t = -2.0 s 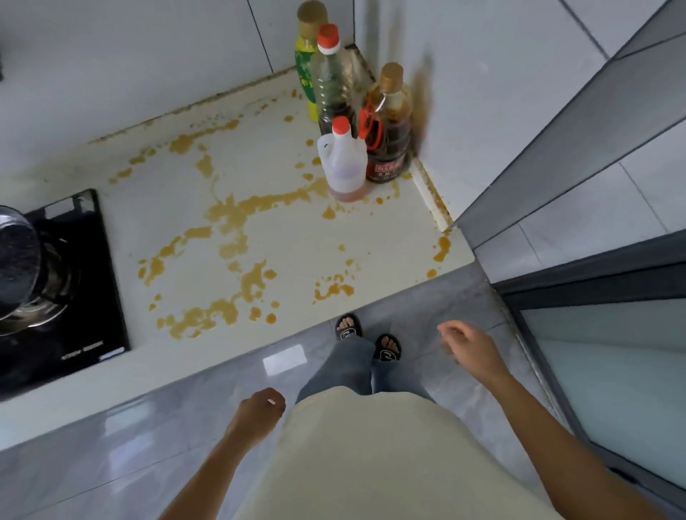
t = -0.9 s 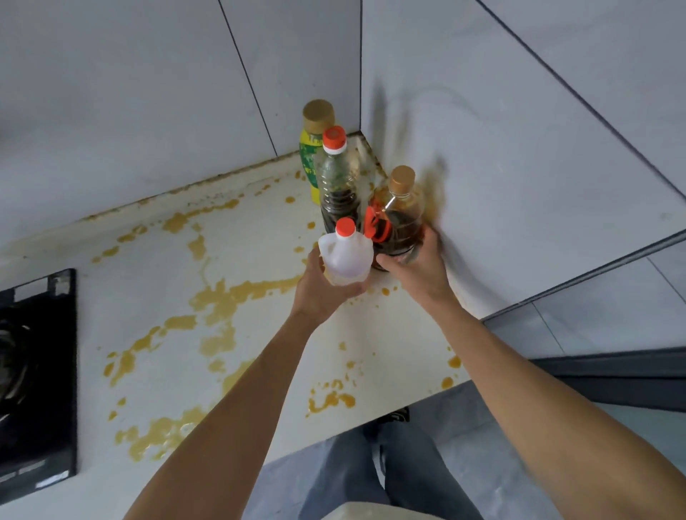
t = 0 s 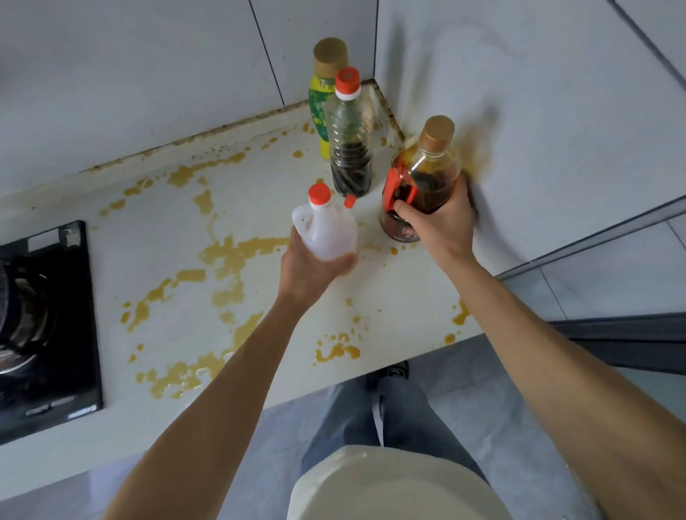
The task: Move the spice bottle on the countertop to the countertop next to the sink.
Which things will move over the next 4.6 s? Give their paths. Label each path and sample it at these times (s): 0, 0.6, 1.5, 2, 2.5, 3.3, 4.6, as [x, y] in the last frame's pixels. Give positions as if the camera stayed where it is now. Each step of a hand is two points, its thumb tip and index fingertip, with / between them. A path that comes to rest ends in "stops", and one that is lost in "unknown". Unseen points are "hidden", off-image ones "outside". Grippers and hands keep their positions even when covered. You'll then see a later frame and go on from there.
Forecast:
white plastic jug with red cap: [327, 227] [286, 327] outside outside outside outside outside
dark sauce bottle with tan cap and red handle: [420, 182] [445, 297] [347, 388] outside outside outside outside
left hand: [359, 254]/[316, 218] [319, 351]/[280, 312] outside outside outside outside outside
right hand: [395, 202]/[431, 174] [417, 326]/[453, 279] [352, 440]/[339, 360] outside outside outside outside

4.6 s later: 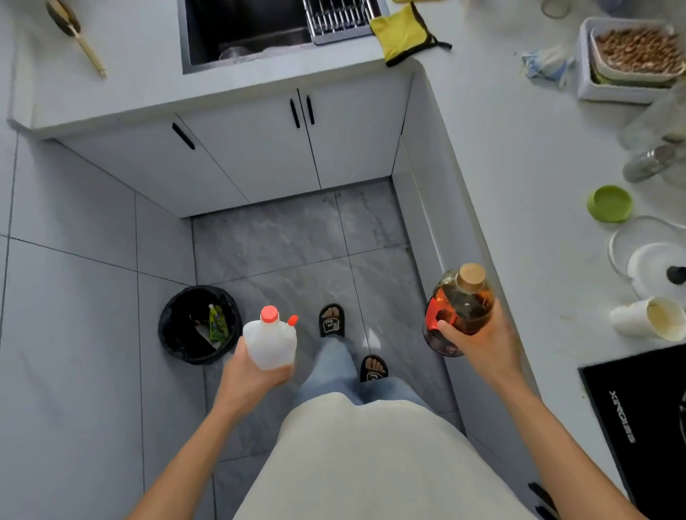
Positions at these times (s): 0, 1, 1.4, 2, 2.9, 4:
white plastic jug with red cap: [270, 340] [333, 105] [329, 78] outside outside outside
dark sauce bottle with tan cap and red handle: [460, 308] [471, 193] [469, 101] [489, 77] [561, 73] [554, 58]
left hand: [292, 368]/[274, 335] [342, 129]/[335, 113] [337, 104]/[329, 85] [391, 13]/outside [522, 11]/outside [479, 34]/[490, 22]
right hand: [436, 324]/[468, 293] [447, 178]/[488, 164] [447, 81]/[484, 65] [468, 37]/[507, 50] [545, 37]/[588, 49] [523, 67]/[552, 77]

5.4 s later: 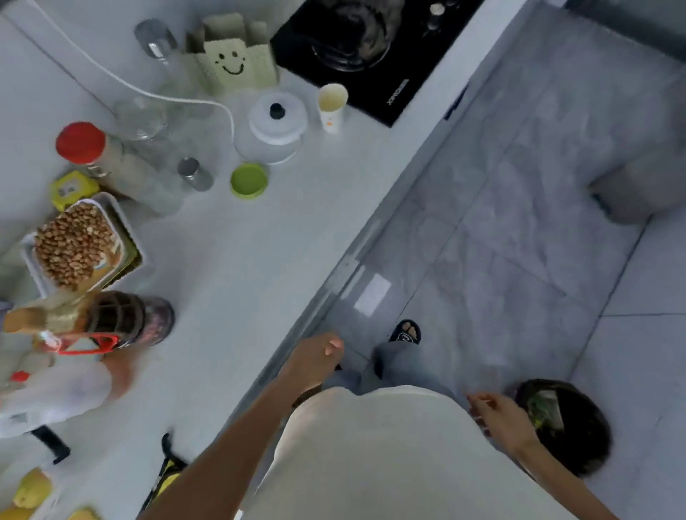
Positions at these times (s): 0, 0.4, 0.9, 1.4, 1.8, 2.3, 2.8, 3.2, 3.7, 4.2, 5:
left hand: [332, 349]/[335, 359] [398, 297]/[402, 307] [414, 240]/[415, 249] [531, 127]/[535, 133] [561, 96]/[562, 106] [547, 74]/[539, 84] outside outside outside outside outside
right hand: [471, 403]/[469, 413] [540, 378]/[539, 384] [589, 251]/[583, 252] [612, 261]/[605, 263] [677, 189]/[673, 190] outside outside outside outside outside outside

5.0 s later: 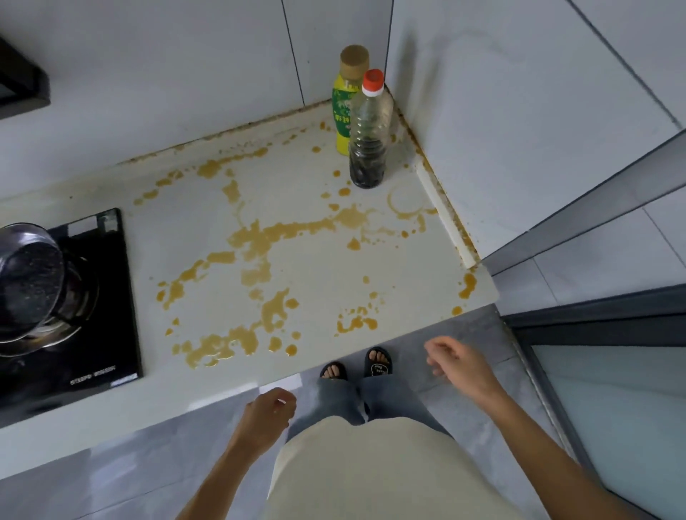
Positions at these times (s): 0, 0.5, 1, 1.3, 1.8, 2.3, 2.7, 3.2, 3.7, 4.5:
yellow bottle with green label: [345, 102] [345, 102] [345, 102] [349, 95] [347, 97] [327, 141] [301, 248] [260, 336] [237, 475] outside
clear ribbed bottle with red cap: [370, 132] [370, 132] [376, 129] [377, 124] [383, 117] [393, 138] [419, 233] [429, 296] [355, 326] [189, 455]
left hand: [284, 409]/[294, 411] [320, 224]/[321, 218] [347, 140]/[319, 115] [356, 133]/[337, 101] [365, 127]/[348, 108] [339, 178]/[322, 145] [313, 280]/[295, 254] [278, 361]/[253, 342] [266, 498]/[242, 494] outside
right hand: [431, 347]/[426, 352] [377, 204]/[398, 186] [347, 160]/[390, 124] [344, 156]/[371, 127] [349, 149]/[375, 125] [354, 180]/[385, 148] [376, 268]/[403, 232] [393, 345]/[410, 300] [349, 394]/[339, 342] outside

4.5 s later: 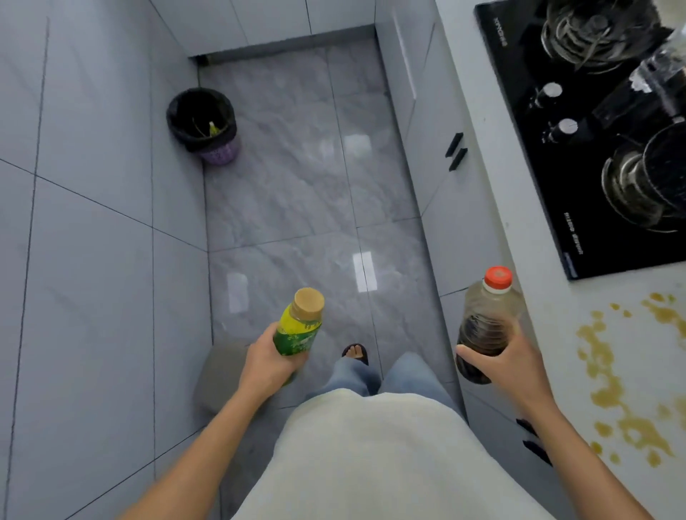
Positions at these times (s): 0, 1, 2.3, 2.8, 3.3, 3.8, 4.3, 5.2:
yellow bottle with green label: [298, 325] [258, 182] outside outside outside outside outside outside
clear ribbed bottle with red cap: [489, 322] [408, 85] outside outside outside outside outside outside
left hand: [305, 357]/[296, 338] [272, 210]/[261, 200] outside outside outside outside outside outside
right hand: [456, 349]/[486, 316] [390, 122]/[410, 96] outside outside outside outside outside outside

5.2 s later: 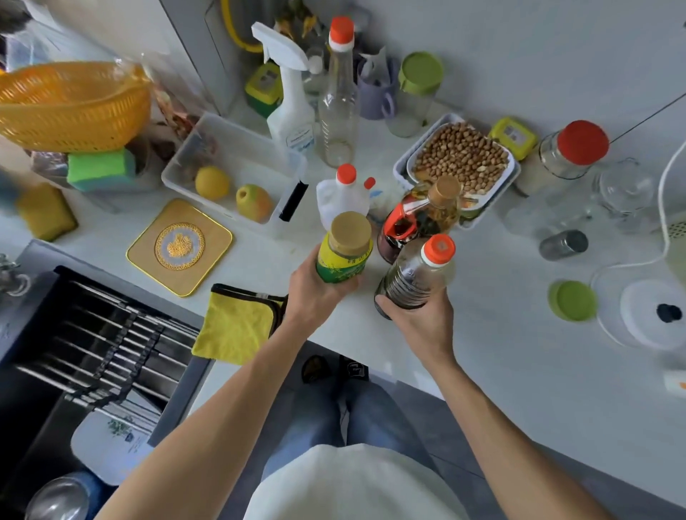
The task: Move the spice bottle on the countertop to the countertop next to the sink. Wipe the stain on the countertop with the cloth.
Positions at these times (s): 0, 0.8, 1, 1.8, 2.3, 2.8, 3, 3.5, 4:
yellow cloth with black trim: [240, 326] [240, 326] [240, 326] [240, 326] [237, 324] [358, 364] [388, 390] outside outside
left hand: [360, 280]/[343, 249] [282, 336]/[277, 314] [232, 388]/[235, 369] [238, 391]/[205, 371] [224, 398]/[213, 375] [259, 422]/[270, 409] [270, 419]/[280, 409] [365, 433]/[363, 443] outside
right hand: [378, 298]/[413, 267] [397, 357]/[404, 341] [331, 364]/[328, 354] [221, 355]/[221, 313] [244, 312]/[252, 331] [355, 357]/[366, 371] [395, 383]/[406, 409] outside outside

